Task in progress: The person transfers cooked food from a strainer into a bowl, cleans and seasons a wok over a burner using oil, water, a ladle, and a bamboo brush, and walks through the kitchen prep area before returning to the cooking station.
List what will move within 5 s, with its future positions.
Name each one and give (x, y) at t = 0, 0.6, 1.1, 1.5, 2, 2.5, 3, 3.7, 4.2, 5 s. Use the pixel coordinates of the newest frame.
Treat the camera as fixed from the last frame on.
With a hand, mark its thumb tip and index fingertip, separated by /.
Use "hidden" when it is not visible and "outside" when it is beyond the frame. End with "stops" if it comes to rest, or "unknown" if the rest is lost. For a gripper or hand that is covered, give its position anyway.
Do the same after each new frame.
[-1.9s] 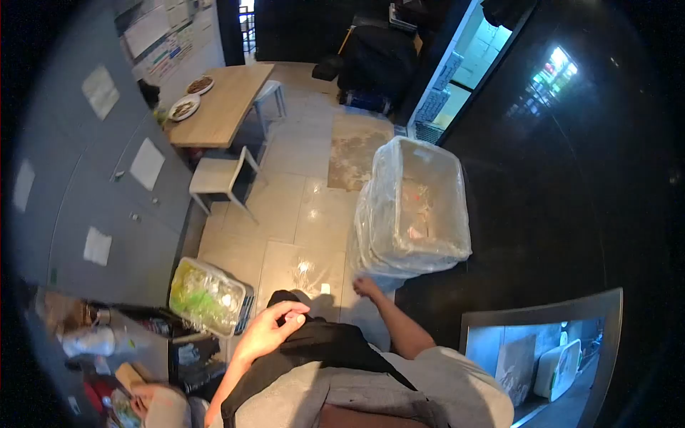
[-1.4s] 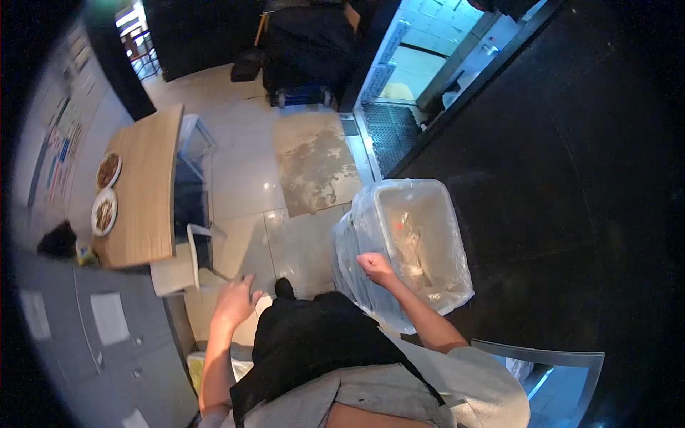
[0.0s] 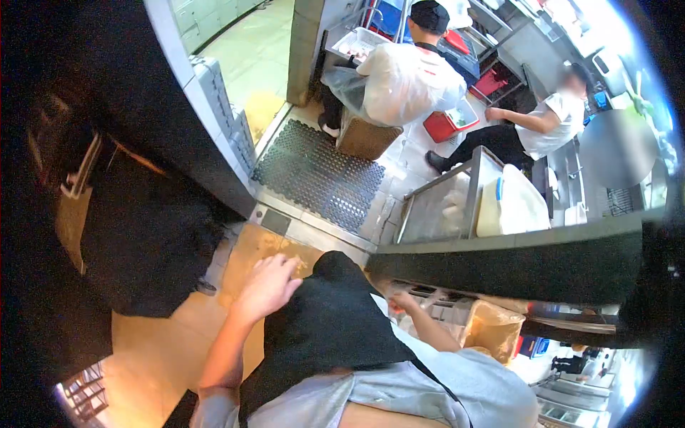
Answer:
left hand: (298, 280)/(295, 263) (347, 123)/(347, 119) (281, 158)/(279, 162) (271, 132)/(269, 135) (301, 122)/(306, 126) (306, 172)/(308, 171) (362, 270)/(363, 268) (450, 404)/(448, 402) (492, 407)/(489, 406) (575, 404)/(574, 408)
right hand: (387, 297)/(387, 301) (387, 218)/(384, 221) (394, 194)/(392, 198) (360, 201)/(355, 205) (316, 232)/(310, 232) (258, 291)/(256, 290) (304, 368)/(300, 365) (314, 407)/(312, 407) (469, 414)/(465, 414) (478, 401)/(475, 402)

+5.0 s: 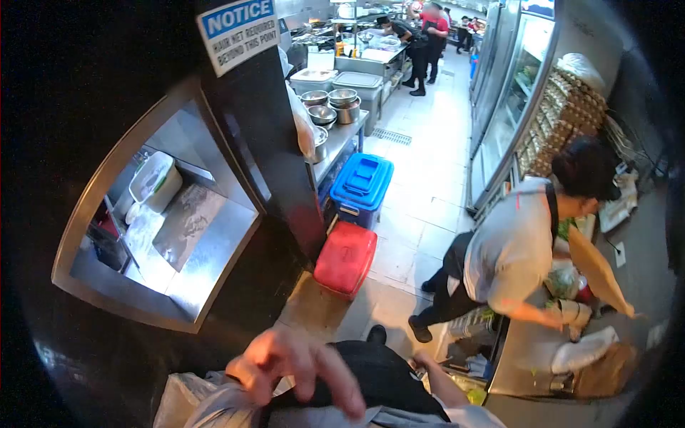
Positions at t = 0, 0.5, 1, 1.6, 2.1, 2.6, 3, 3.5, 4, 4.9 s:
left hand: (259, 396)/(300, 396) (387, 200)/(386, 202) (398, 160)/(400, 164) (437, 97)/(437, 101) (441, 69)/(437, 74) (453, 59)/(452, 62) (454, 54)/(452, 56) (465, 45)/(465, 46) (458, 44)/(457, 46) (450, 33)/(450, 35)
right hand: (407, 356)/(407, 360) (409, 236)/(408, 239) (442, 256)/(441, 259) (457, 135)/(457, 138) (466, 156)/(466, 159) (473, 113)/(473, 114) (474, 84)/(474, 85) (474, 89)/(474, 90) (465, 61)/(465, 62) (457, 65)/(457, 65)

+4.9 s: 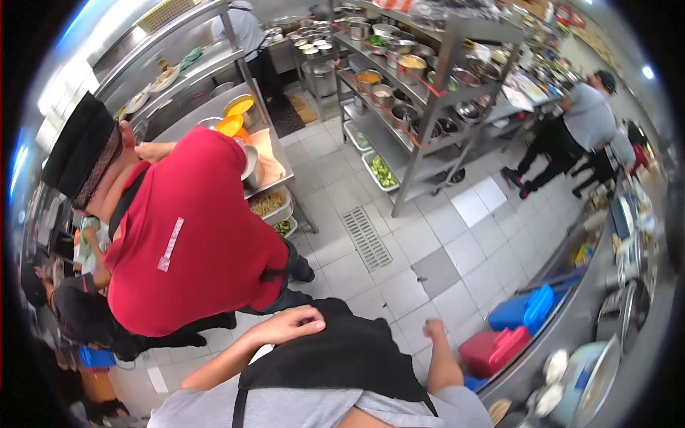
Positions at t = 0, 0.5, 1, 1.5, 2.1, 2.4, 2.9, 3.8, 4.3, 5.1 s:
left hand: (322, 327)/(324, 328) (337, 191)/(335, 204) (300, 112)/(303, 118) (287, 59)/(290, 65) (254, 54)/(255, 58) (237, 85)/(234, 88) (237, 83)/(233, 88) (175, 97)/(175, 99) (168, 93)/(168, 96) (169, 91)/(171, 93)
right hand: (419, 327)/(421, 326) (368, 194)/(368, 197) (349, 153)/(351, 156) (298, 103)/(300, 105) (281, 81)/(283, 82) (263, 79)/(266, 79) (235, 95)/(237, 95) (223, 97)/(225, 94) (218, 103)/(219, 103) (177, 79)/(179, 78)

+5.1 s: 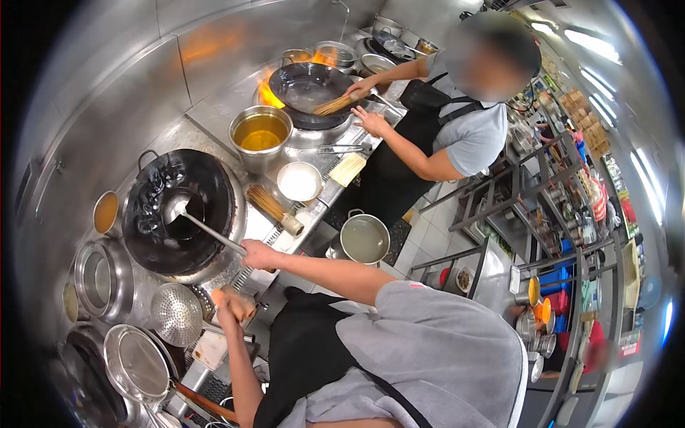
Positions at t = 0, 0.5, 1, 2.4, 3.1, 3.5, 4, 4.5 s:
folded orange cloth: (234, 305) (191, 353) (225, 419) (243, 358) (265, 284) (267, 275) (240, 303) (212, 266)
long steel ladle with wooden grip: (204, 226) (120, 229) (102, 267) (216, 314) (233, 313) stops
left hand: (225, 300)/(227, 297) (184, 356)/(190, 339) (221, 417)/(219, 409) (246, 356)/(225, 343) (234, 286)/(237, 272) (252, 264)/(260, 257) (215, 295)/(230, 289) (194, 252)/(205, 255)
right hand: (243, 262)/(244, 254) (161, 258)/(160, 249) (116, 278)/(118, 278) (277, 302)/(271, 298) (272, 276)/(269, 264) (283, 248)/(272, 242) (304, 264)/(303, 260) (301, 258)/(300, 256)

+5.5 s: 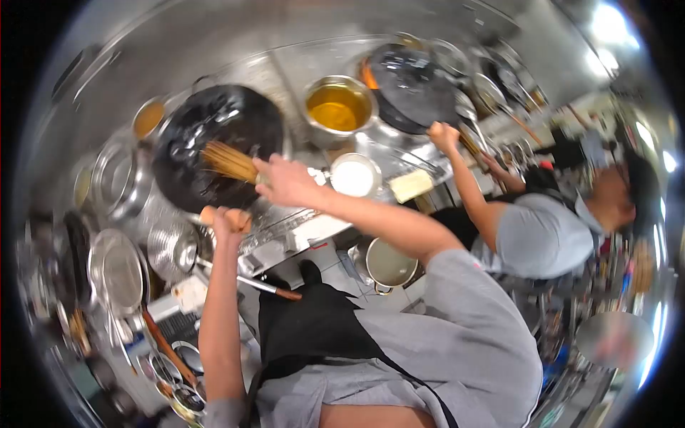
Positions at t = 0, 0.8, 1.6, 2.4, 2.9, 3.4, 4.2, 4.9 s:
folded orange cloth: (227, 219) (231, 218) (231, 340) (236, 216) (228, 220) (195, 247) (200, 177) (216, 226)
black wok with loop handles: (217, 148) (205, 154) (202, 161) (208, 154) (208, 157) (208, 168) (238, 169) (213, 153)
bamboo wok brush: (238, 164) (191, 144) (248, 165) (191, 160) (190, 160) (267, 182) (255, 145) (313, 185)
left hand: (226, 205)/(231, 206) (230, 209)/(228, 210) (214, 324)/(231, 311) (235, 206)/(234, 209) (226, 211)/(225, 215) (198, 237)/(195, 237) (215, 183)/(180, 183) (212, 218)/(210, 219)
right hand: (267, 190)/(265, 167) (199, 150)/(203, 145) (251, 168)/(245, 162) (203, 169)/(204, 162) (201, 168)/(202, 161) (291, 199)/(288, 181) (273, 164)/(269, 153) (290, 249)/(289, 234)

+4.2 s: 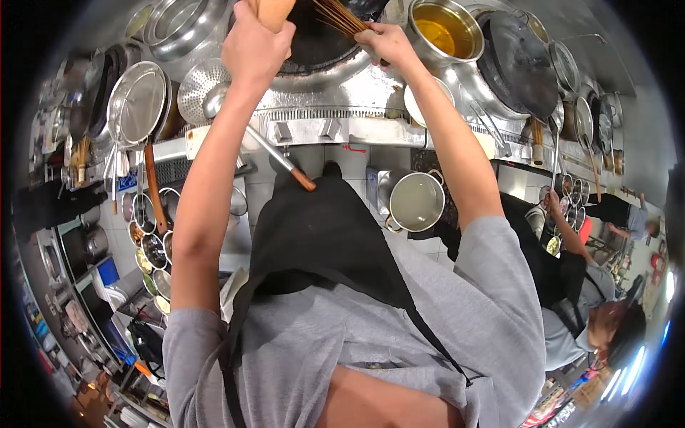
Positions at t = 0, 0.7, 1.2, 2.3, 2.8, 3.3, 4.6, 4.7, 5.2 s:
folded orange cloth: (273, 11) (263, 78) (238, 105) (132, 183) (132, 167) (176, 168) (213, 163) (208, 160) (202, 156)
long steel ladle with wooden grip: (260, 139) (260, 139) (245, 79) outside (187, 21) outside (192, 14) (193, 6) (255, 9)
black wok with loop handles: (316, 30) (295, 13) stops
bamboo wok brush: (345, 19) (382, 88) stops
left hand: (287, 21)/(247, 11) (263, 69)/(261, 70) (223, 82)/(249, 87) (127, 179)/(143, 167) (128, 164)/(145, 154) (174, 159)/(187, 154) (210, 153)/(221, 149) (205, 151)/(215, 146) (200, 148)/(210, 143)
right hand: (358, 38)/(358, 29) (329, 134)/(336, 120) (270, 138)/(269, 134) outside/(164, 2) (170, 20)/(170, 22) outside (180, 17)/(174, 21) (180, 12)/(172, 16) (263, 27)/(258, 29)

